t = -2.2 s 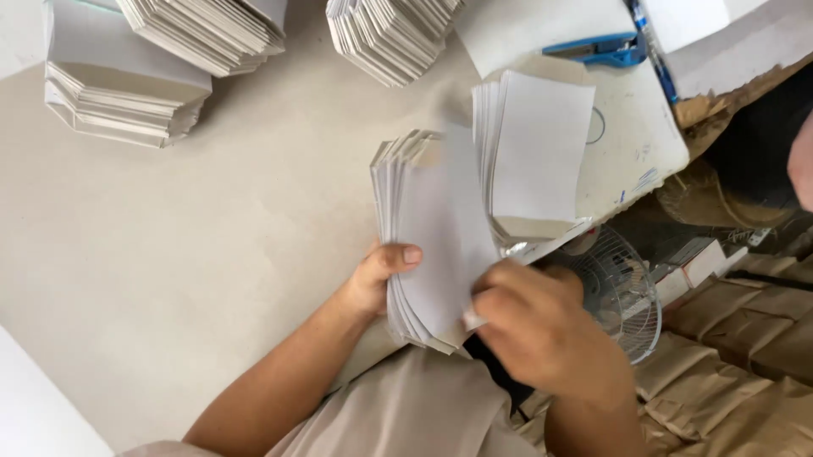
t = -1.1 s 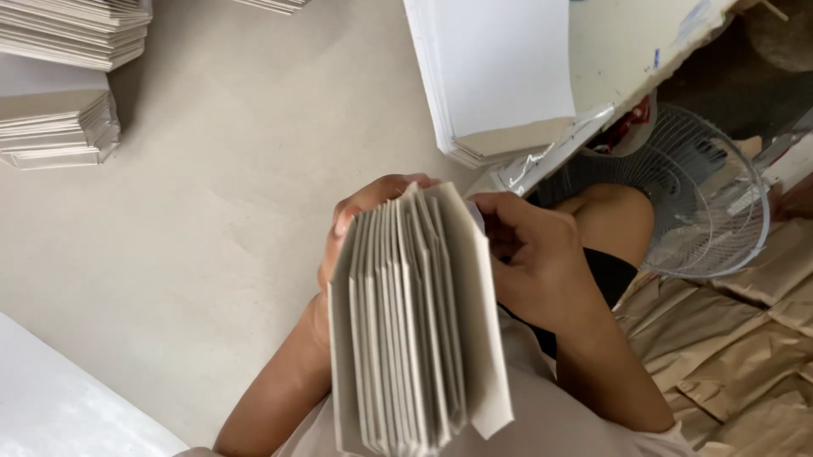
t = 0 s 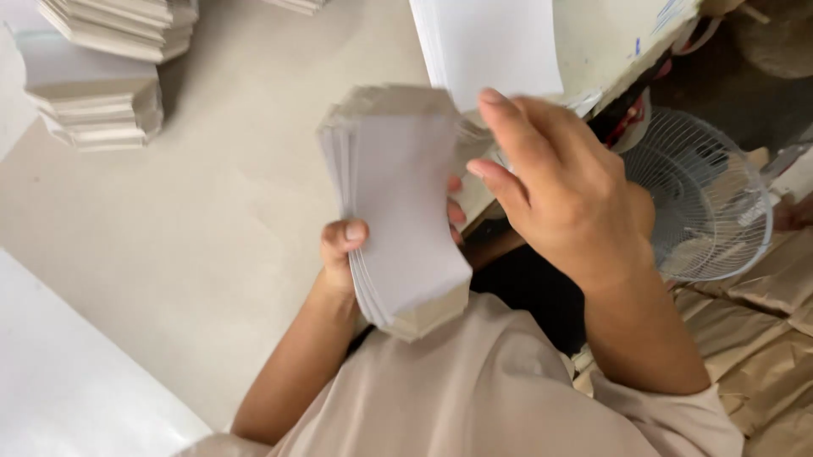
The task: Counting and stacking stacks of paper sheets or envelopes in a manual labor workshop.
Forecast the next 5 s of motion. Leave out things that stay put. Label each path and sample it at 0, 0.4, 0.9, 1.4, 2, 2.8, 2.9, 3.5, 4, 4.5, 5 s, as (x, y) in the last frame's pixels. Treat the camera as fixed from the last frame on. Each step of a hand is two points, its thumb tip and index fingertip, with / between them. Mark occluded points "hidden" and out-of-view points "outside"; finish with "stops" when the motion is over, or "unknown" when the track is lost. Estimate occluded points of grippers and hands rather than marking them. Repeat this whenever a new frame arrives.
thick stack of folded paper sleeves: (400, 213) (410, 256) (355, 205) (366, 210) (382, 250) (335, 120) (332, 124) (332, 158) (334, 131) (362, 149) (359, 173)
white paper sleeve with flaps: hidden hidden hidden hidden hidden hidden hidden (477, 19) (528, 58) (378, 143) hidden
left hand: (360, 231)/(441, 165) (413, 278)/(467, 215) (320, 218)/(396, 164) (332, 215)/(403, 166) (359, 247)/(433, 207) (283, 119)/(356, 81) (290, 146)/(360, 69) (318, 167)/(394, 136) (301, 135)/(387, 112) (332, 151)/(400, 134) (343, 171)/(412, 165)
right hand: (473, 152)/(493, 84) (458, 149)/(445, 132) (521, 167)/(506, 127) (423, 316)/(405, 308) (391, 127)/(373, 105) (399, 210)/(383, 198) (390, 243)/(369, 225) (378, 48)/(366, 28) (500, 178)/(496, 157) (380, 158)/(354, 86) (411, 65)/(393, 29)

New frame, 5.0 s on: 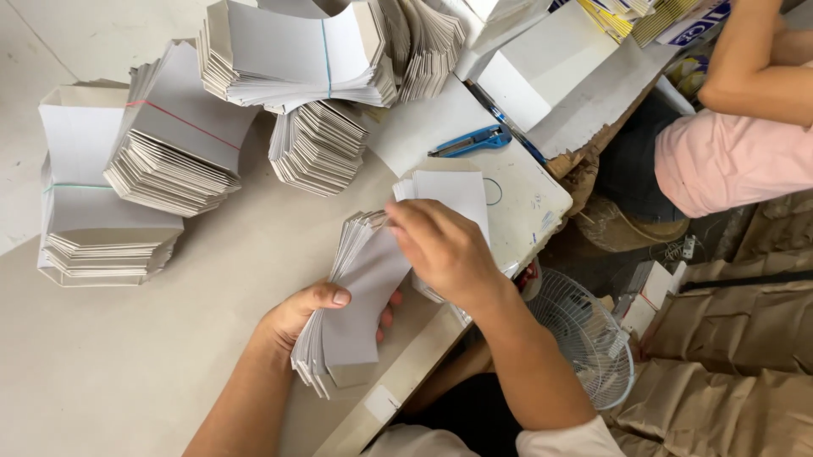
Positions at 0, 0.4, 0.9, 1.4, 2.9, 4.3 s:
thick stack of folded paper sleeves: (356, 302) (339, 281) (341, 274) (351, 305) (496, 387) (223, 314)
left hand: (345, 301)/(390, 293) (316, 277)/(372, 259) (323, 283)/(374, 245) (348, 299)/(392, 296) (465, 447)/(474, 333) (395, 380)/(415, 331)
right hand: (400, 229)/(392, 210) (460, 310)/(450, 289) (377, 380)/(361, 358) (393, 234)/(381, 217) (438, 352)/(435, 306) (411, 287)/(399, 241)

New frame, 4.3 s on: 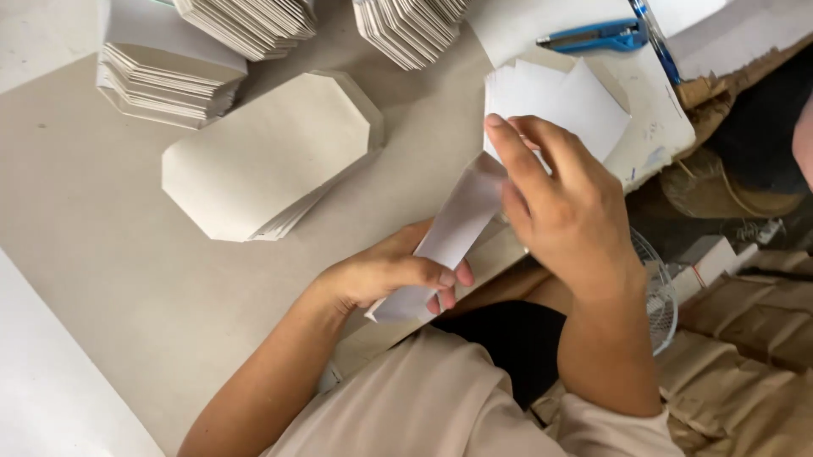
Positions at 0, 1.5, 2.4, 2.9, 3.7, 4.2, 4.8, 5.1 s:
thin stack of folded paper sleeves: (445, 239) (445, 254) (435, 219) (406, 208) (433, 189) (346, 329) (439, 364) (416, 358)
white paper sleeve with flaps: (572, 117) (572, 117) (555, 142) (434, 211) (458, 179) (366, 307) hidden hidden
left hand: (445, 279)/(471, 240) (457, 242)/(461, 273) (433, 209)/(464, 226) (394, 194)/(454, 192) (449, 279)/(444, 153) (433, 331)/(351, 197) (470, 339)/(427, 263) (464, 340)/(412, 262)
right hand: (491, 182)/(502, 114) (490, 176)/(475, 152) (515, 229)/(518, 201) (433, 308)/(434, 303) (414, 267)/(414, 268) (429, 268)/(424, 268) (412, 235)/(414, 216) (408, 239)/(416, 226)

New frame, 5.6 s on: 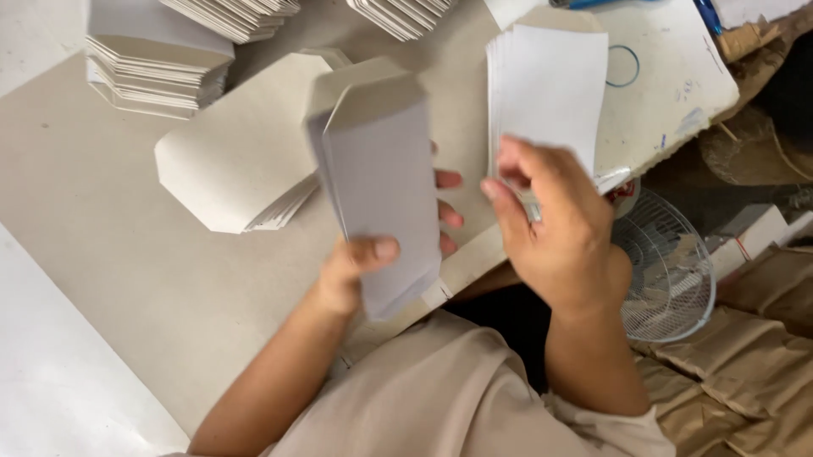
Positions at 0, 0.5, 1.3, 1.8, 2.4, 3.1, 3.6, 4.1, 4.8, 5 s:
thin stack of folded paper sleeves: (381, 190) (450, 244) (436, 195) (449, 230) (464, 246) (432, 196) (416, 186) (415, 187) (390, 180) (401, 185)
white paper sleeve with flaps: (554, 95) (554, 95) (563, 107) (462, 222) hidden hidden hidden hidden hidden hidden
white paper sleeve with flaps: hidden hidden hidden hidden hidden (556, 111) (573, 125) (422, 187) hidden hidden
left hand: (398, 251)/(425, 148) (460, 270)/(474, 282) (440, 218)/(465, 197) (452, 257)/(488, 237) (478, 268)/(470, 276) (423, 206)/(461, 182) (408, 197)/(455, 174) (404, 208)/(451, 171) (388, 227)/(435, 158) (416, 251)/(443, 169)
right hand: (485, 184)/(500, 140) (508, 164)/(495, 146) (550, 214)/(546, 198) (470, 262)/(478, 193) (532, 178)/(528, 148) (536, 213)/(533, 192) (536, 225)/(549, 205) (430, 295)/(416, 284) (427, 291)/(426, 293) (429, 296)/(427, 297)

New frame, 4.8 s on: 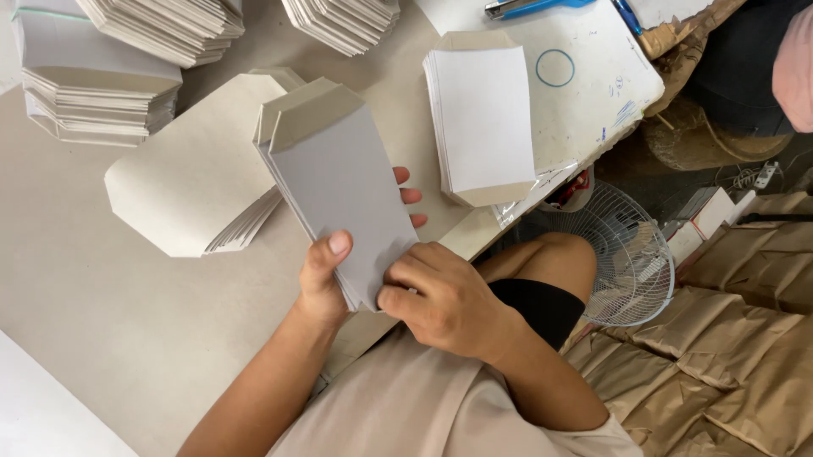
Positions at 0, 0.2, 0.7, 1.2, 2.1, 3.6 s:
thin stack of folded paper sleeves: (343, 193) (354, 197) (428, 367) (418, 366) (420, 287) (384, 238)
left hand: (340, 238)/(387, 168) (370, 259)/(395, 178) (445, 334)/(393, 280) (447, 363)/(397, 279) (437, 313)/(449, 285) (386, 231)/(406, 211)
right hand: (391, 298)/(389, 300) (394, 303)/(391, 304) (378, 272)/(368, 227) (390, 256)/(388, 256) (476, 216)/(482, 197) (486, 229)/(481, 212)

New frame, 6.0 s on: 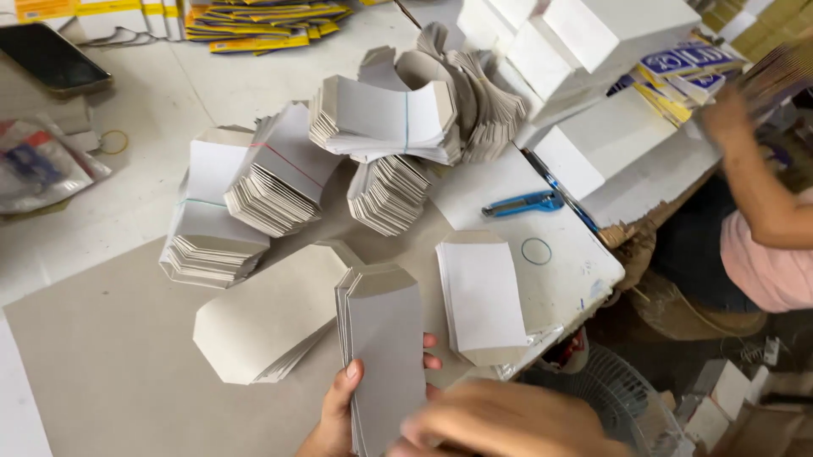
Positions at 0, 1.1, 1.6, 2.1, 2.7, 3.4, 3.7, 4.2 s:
thin stack of folded paper sleeves: (384, 358) (375, 350) outside outside outside outside outside (352, 451)
left hand: (351, 360)/(411, 325) (349, 343)/(399, 327) (420, 408)/(361, 353) (406, 386)/(394, 346) outside/(360, 355) outside/(357, 361) outside/(348, 369) outside/(340, 377)
right hand: (426, 456)/(420, 439) (379, 444)/(384, 424) (407, 357)/(398, 350) (391, 357)/(394, 371) (397, 391)/(383, 365) (393, 419)/(379, 355) (392, 417)/(378, 350) (408, 421)/(385, 338)

